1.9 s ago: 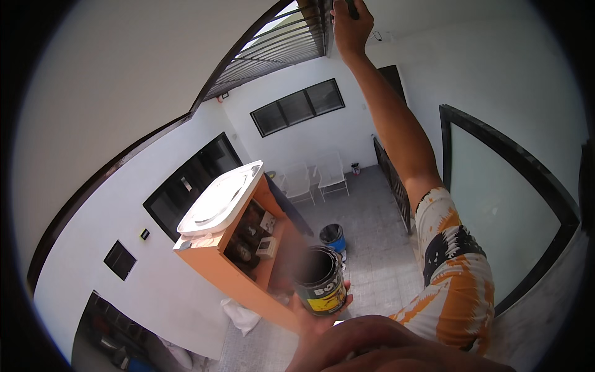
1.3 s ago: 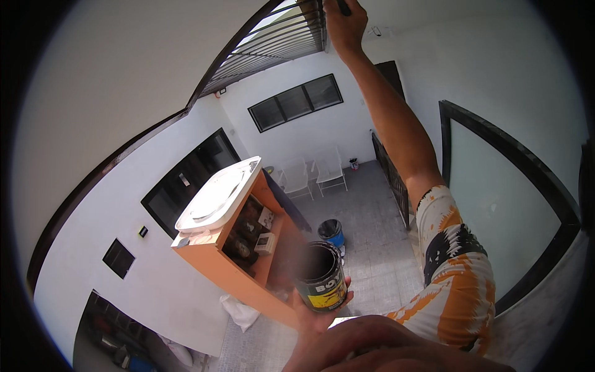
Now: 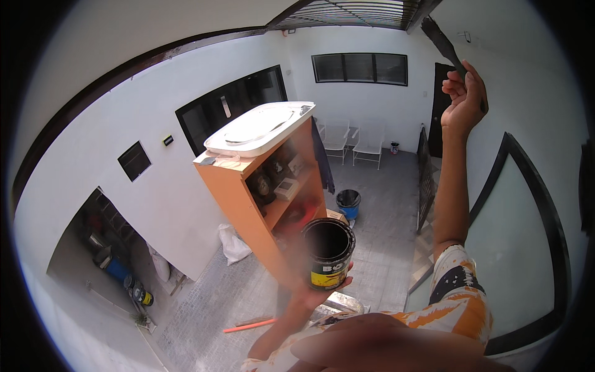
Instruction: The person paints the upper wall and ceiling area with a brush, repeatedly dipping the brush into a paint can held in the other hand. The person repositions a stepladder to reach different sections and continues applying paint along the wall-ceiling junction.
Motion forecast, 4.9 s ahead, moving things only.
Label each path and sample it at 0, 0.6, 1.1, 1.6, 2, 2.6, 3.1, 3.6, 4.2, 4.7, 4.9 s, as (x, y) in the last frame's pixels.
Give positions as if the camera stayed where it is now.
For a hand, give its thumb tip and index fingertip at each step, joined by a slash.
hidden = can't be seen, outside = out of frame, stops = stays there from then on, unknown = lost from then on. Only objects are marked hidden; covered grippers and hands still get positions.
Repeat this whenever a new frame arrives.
black paint can with yellow label: (328, 253) (275, 288) (268, 292) (268, 294) (268, 294) (268, 293) (269, 292) (270, 292) (237, 303) (235, 312) (234, 317)
dark-handled paintbrush: (450, 53) (318, 82) (308, 39) (293, 40) (283, 44) (294, 72) (287, 25) (304, 92) (341, 268) (337, 273) (333, 275)
left hand: (301, 251)/(335, 245) (286, 297)/(290, 283) (262, 294)/(280, 285) (264, 296)/(280, 288) (272, 298)/(280, 289) (269, 297)/(281, 288) (257, 297)/(279, 287) (257, 293)/(281, 283) (226, 306)/(244, 292) (220, 319)/(238, 304) (218, 324)/(238, 308)
right hand: (469, 76)/(462, 62) (319, 99)/(322, 84) (286, 62)/(305, 43) (278, 62)/(290, 44) (270, 67)/(280, 49) (296, 56)/(300, 52) (282, 27)/outside (287, 76)/(285, 74) (339, 267)/(343, 267) (329, 281)/(333, 274) (325, 285)/(329, 278)

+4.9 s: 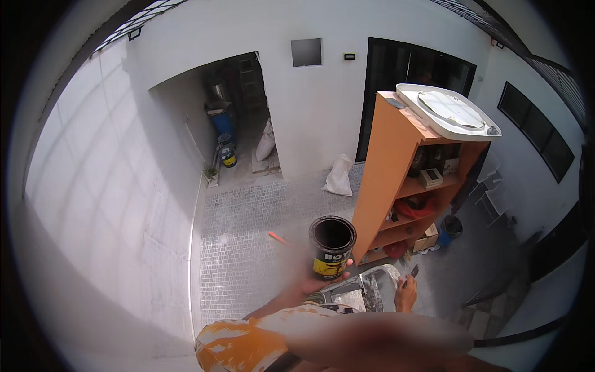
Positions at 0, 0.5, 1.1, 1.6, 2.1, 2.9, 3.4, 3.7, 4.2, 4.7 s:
black paint can with yellow label: (331, 246) (289, 223) (289, 228) (270, 241) (273, 246) (278, 229) (218, 264) (208, 275) (203, 300) (203, 300)
dark-handled paintbrush: (412, 277) (406, 282) (408, 286) (409, 287) (411, 290) (410, 285) (340, 220) (194, 227) (178, 286) (170, 262)
left hand: (312, 241)/(342, 242) (278, 218)/(307, 220) (281, 222)/(306, 222) (258, 234)/(287, 232) (259, 233)/(288, 229) (260, 227)/(286, 220) (198, 271)/(217, 251) (190, 292)/(199, 271) (197, 316)/(196, 291) (187, 323)/(188, 298)
right hand: (400, 278)/(407, 276) (402, 279)/(404, 281) (406, 285)/(408, 286) (406, 288)/(408, 289) (405, 292)/(408, 293) (406, 288)/(408, 287) (351, 223)/(346, 218) (189, 195)/(202, 206) (157, 288)/(179, 284) (147, 246)/(158, 246)

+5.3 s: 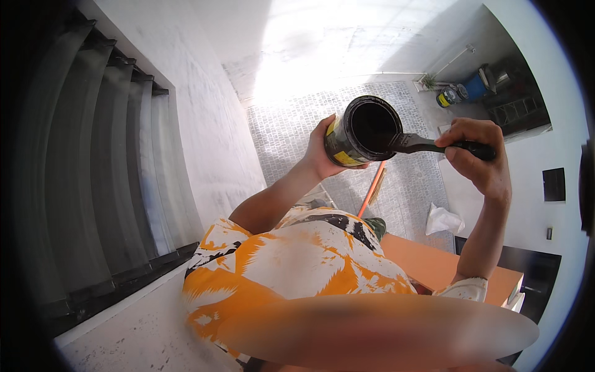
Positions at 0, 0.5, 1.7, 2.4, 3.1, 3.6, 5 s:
black paint can with yellow label: (363, 132) (350, 136) (325, 126) (327, 130) (315, 128) (314, 129) (302, 125)
dark-handled paintbrush: (435, 146) (406, 134) (416, 109) (379, 149) (407, 163) (463, 122) hidden
left hand: (335, 116)/(362, 120) (322, 121)/(343, 122) (289, 118)/(318, 110) (291, 121)/(321, 116) (287, 120)/(317, 120) (295, 122)/(320, 120) (287, 117)/(314, 115)
right hand: (453, 159)/(445, 146) (431, 126)/(426, 127) (444, 87)/(430, 94) (411, 170)/(390, 145) (419, 183)/(406, 171) (490, 160)/(478, 145) unknown

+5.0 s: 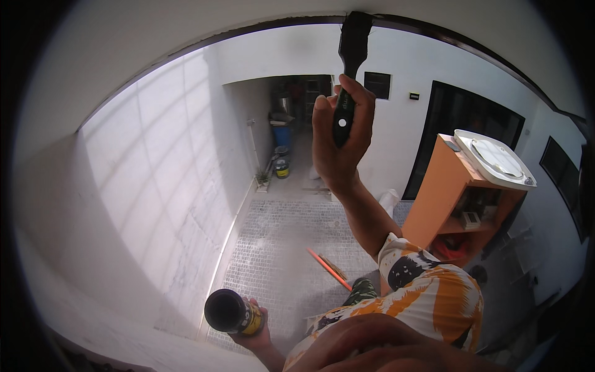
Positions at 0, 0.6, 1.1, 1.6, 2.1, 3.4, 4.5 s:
black paint can with yellow label: (234, 312) (235, 314) (238, 313) (240, 314) (247, 315) (231, 309) (226, 308)
dark-handled paintbrush: (350, 74) (316, 71) (284, 71) (249, 75) (216, 79) (396, 74) (399, 74)
left hand: (222, 318)/(232, 300) (225, 322)/(233, 302) (227, 322)/(234, 302) (230, 323)/(239, 303) (238, 324)/(243, 307) (220, 315)/(230, 296) (215, 313)/(227, 294)
right hand: (319, 101)/(339, 78) (291, 100)/(308, 74) (255, 99)/(275, 73) (220, 105)/(240, 77) (195, 110)/(208, 84) (357, 86)/(394, 66) (361, 85)/(398, 68)

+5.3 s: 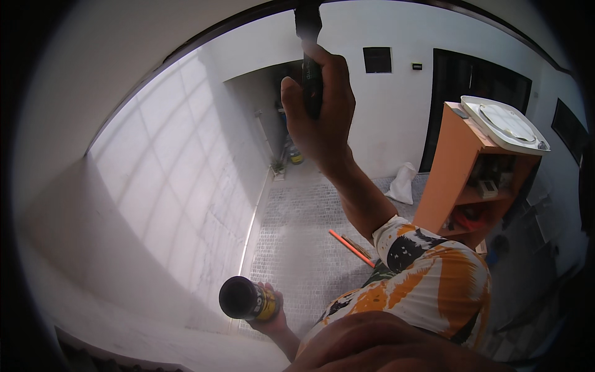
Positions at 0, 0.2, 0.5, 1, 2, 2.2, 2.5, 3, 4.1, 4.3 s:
black paint can with yellow label: (249, 299) (250, 299) (249, 299) (241, 297) (248, 299) (250, 300) (256, 302) (262, 302) (306, 263) (307, 264)
dark-handled paintbrush: (311, 51) (287, 56) (269, 78) (368, 51) (295, 55) (283, 59) (263, 65) (228, 77) (262, 74) (271, 60)
left hand: (239, 307)/(249, 287) (240, 306)/(249, 287) (241, 304)/(249, 288) (236, 300)/(245, 284) (239, 304)/(248, 287) (242, 306)/(250, 288) (246, 310)/(257, 291) (253, 310)/(262, 291) (283, 280)/(301, 256) (286, 280)/(304, 258)
right hand: (290, 83)/(307, 50) (270, 89)/(283, 54) (262, 116)/(272, 77) (334, 69)/(365, 47) (272, 87)/(294, 51) (258, 93)/(279, 55) (239, 99)/(259, 64) (209, 113)/(222, 79) (269, 86)/(258, 73) (276, 71)/(267, 59)

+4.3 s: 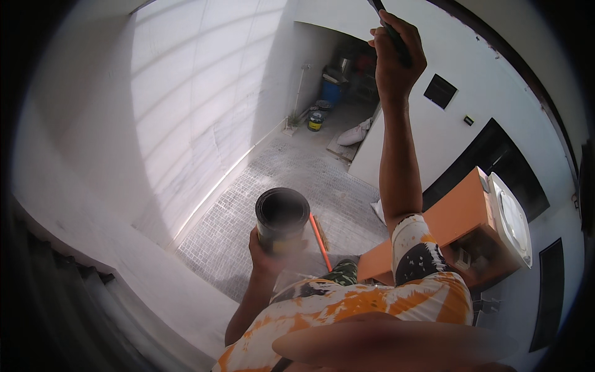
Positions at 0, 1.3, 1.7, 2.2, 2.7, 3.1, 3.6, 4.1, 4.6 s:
black paint can with yellow label: (282, 221) (285, 214) (305, 206) (305, 208) (302, 203) (302, 206) (301, 182) (318, 194) (307, 198)
dark-handled paintbrush: (385, 18) (526, 136) (366, 177) (361, 169) (360, 204) (357, 186) (409, 156) (498, 110) (514, 119)
left hand: (254, 225)/(282, 214) (262, 212)/(292, 204) (268, 203)/(295, 194) (270, 203)/(295, 194) (267, 203)/(293, 193) (265, 205)/(289, 193) (276, 183)/(307, 176) (294, 196)/(328, 194) (285, 203)/(317, 198)
right hand: (381, 29)/(382, 14) (515, 152)/(525, 147) (390, 170)/(378, 161) (368, 154)/(363, 152) (389, 216)/(375, 207) (373, 176)/(367, 178) (455, 168)/(437, 160) (493, 137)/(500, 121) (511, 135)/(517, 123)

